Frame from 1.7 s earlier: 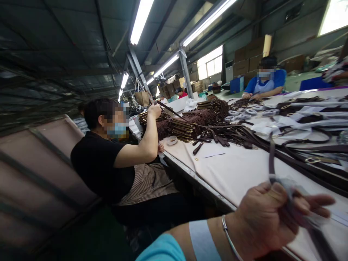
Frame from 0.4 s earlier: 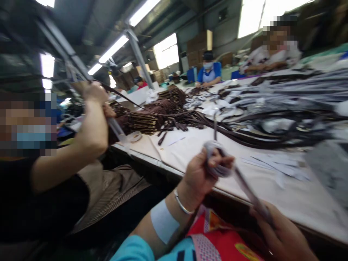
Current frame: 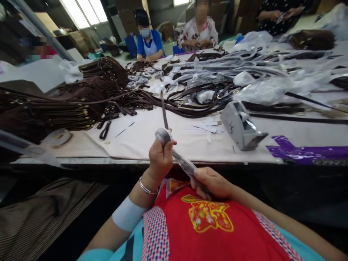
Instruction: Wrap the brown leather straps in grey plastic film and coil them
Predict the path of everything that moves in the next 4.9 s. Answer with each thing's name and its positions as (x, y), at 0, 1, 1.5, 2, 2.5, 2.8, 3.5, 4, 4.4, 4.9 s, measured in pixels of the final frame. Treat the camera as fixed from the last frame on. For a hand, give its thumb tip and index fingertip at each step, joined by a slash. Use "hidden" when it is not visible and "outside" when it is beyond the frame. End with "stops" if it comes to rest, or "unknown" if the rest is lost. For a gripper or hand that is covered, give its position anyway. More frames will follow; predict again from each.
brown strap wrapped in grey film: (166, 141) (186, 175) (185, 169) (194, 186) (192, 187) (190, 187) (188, 181) (186, 180) (185, 180) (175, 159)
white and tan paper strip: hidden hidden hidden hidden hidden hidden hidden hidden (203, 117) (201, 123)
left hand: (172, 143)/(173, 140) (178, 167)/(174, 190) (174, 161)/(183, 181) (200, 188)/(198, 192) (191, 190)/(194, 194) (196, 187)/(193, 195) (184, 186)/(191, 188) (180, 184)/(185, 191) (180, 185)/(184, 192) (170, 159)/(176, 161)
right hand: (194, 171)/(195, 189) (201, 181)/(192, 174) (192, 174)/(188, 174) (198, 189)/(199, 184) (197, 195)/(194, 183) (194, 193)/(197, 187) (205, 123)/(205, 125) (205, 126)/(207, 124) (207, 118)/(209, 120) (201, 126)/(202, 133)

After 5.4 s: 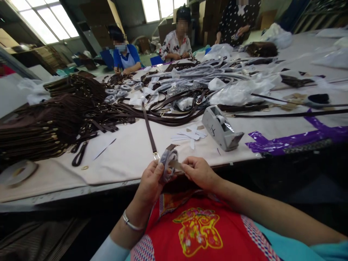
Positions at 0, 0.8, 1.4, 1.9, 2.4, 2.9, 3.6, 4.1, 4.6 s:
brown strap wrapped in grey film: (169, 162) (180, 184) (171, 169) (174, 172) (175, 174) (173, 174) (163, 162) (166, 165) (168, 166)
white and tan paper strip: (176, 166) (181, 178) (178, 168) (178, 170) (178, 172) (177, 172) (171, 169) (172, 172) (176, 175)
left hand: (164, 165)/(166, 164) (187, 188)/(182, 194) (168, 166)/(172, 167) (170, 168)/(175, 166) (171, 170)/(176, 168) (168, 170)/(171, 169) (172, 176)/(175, 170) (173, 177)/(176, 175) (176, 180)/(179, 174)
right hand: (179, 166)/(183, 171) (183, 180)/(186, 183) (186, 170)/(182, 161) (182, 172)/(178, 166) (180, 172)/(179, 168) (181, 173)/(184, 173) (171, 167)/(170, 168) (172, 171)/(170, 169) (177, 173)/(174, 175)

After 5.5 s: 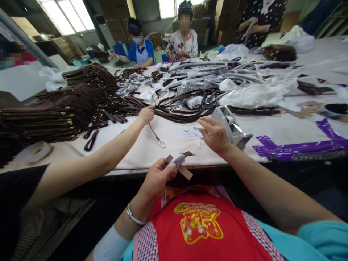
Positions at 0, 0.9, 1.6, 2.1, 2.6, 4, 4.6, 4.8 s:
brown strap wrapped in grey film: (177, 161) (180, 178) (183, 179) (186, 183) (187, 181) (185, 163) (181, 155) (179, 154)
white and tan paper strip: (182, 170) (185, 180) (186, 183) (188, 187) (188, 185) (187, 168) (185, 162) (183, 162)
left hand: (175, 165)/(175, 165) (185, 184)/(184, 186) (191, 189)/(191, 191) (190, 193)/(190, 194) unknown
right hand: (201, 129)/(197, 125) (186, 178)/(187, 177) (189, 182)/(189, 187) (191, 186)/(195, 188) (195, 190)/(194, 189) (250, 139)/(248, 142) (197, 165)/(196, 170) (185, 163)/(189, 172)

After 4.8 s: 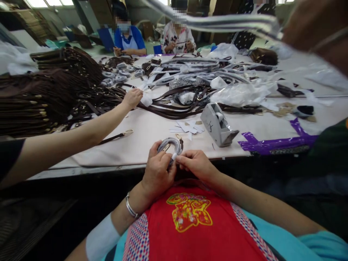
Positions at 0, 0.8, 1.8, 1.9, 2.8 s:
brown strap wrapped in grey film: (170, 149) (170, 148) (176, 156) (176, 156) (171, 160)
right hand: (175, 158)/(180, 167) (177, 161)/(177, 163) (179, 157)/(177, 160) (178, 157)/(177, 161) (182, 156)/(181, 160)

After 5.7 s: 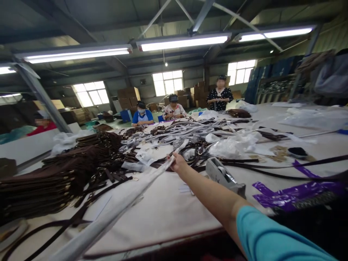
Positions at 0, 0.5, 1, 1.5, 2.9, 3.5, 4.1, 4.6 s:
brown strap wrapped in grey film: (136, 194) (163, 246) (228, 256) (210, 245) (205, 224) (210, 223) stops
right hand: (166, 148)/(164, 155) (227, 250)/(217, 249) unknown

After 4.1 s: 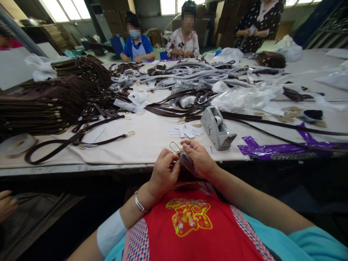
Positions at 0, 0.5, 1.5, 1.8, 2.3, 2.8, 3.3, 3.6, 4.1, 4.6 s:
brown strap wrapped in grey film: (186, 160) (187, 159) (179, 154) (179, 154) (177, 157) (181, 161) (180, 162) (180, 167) (183, 163) (180, 164)
left hand: (179, 161)/(181, 162) (175, 159)/(179, 159) (169, 156)/(173, 156) (169, 157)/(172, 156) (170, 158)/(172, 159) (172, 163)/(178, 158) (173, 160)/(177, 161) (166, 161)/(168, 162) (177, 164)/(178, 158) (170, 163)/(170, 166)
right hand: (182, 145)/(182, 146) (179, 146)/(180, 151) (180, 162)/(182, 167) (180, 163)/(183, 168) (178, 164)/(181, 171) (187, 160)/(181, 161) (184, 163)/(186, 171) (185, 174)/(194, 180) (187, 169)/(189, 173) (184, 170)/(189, 175)

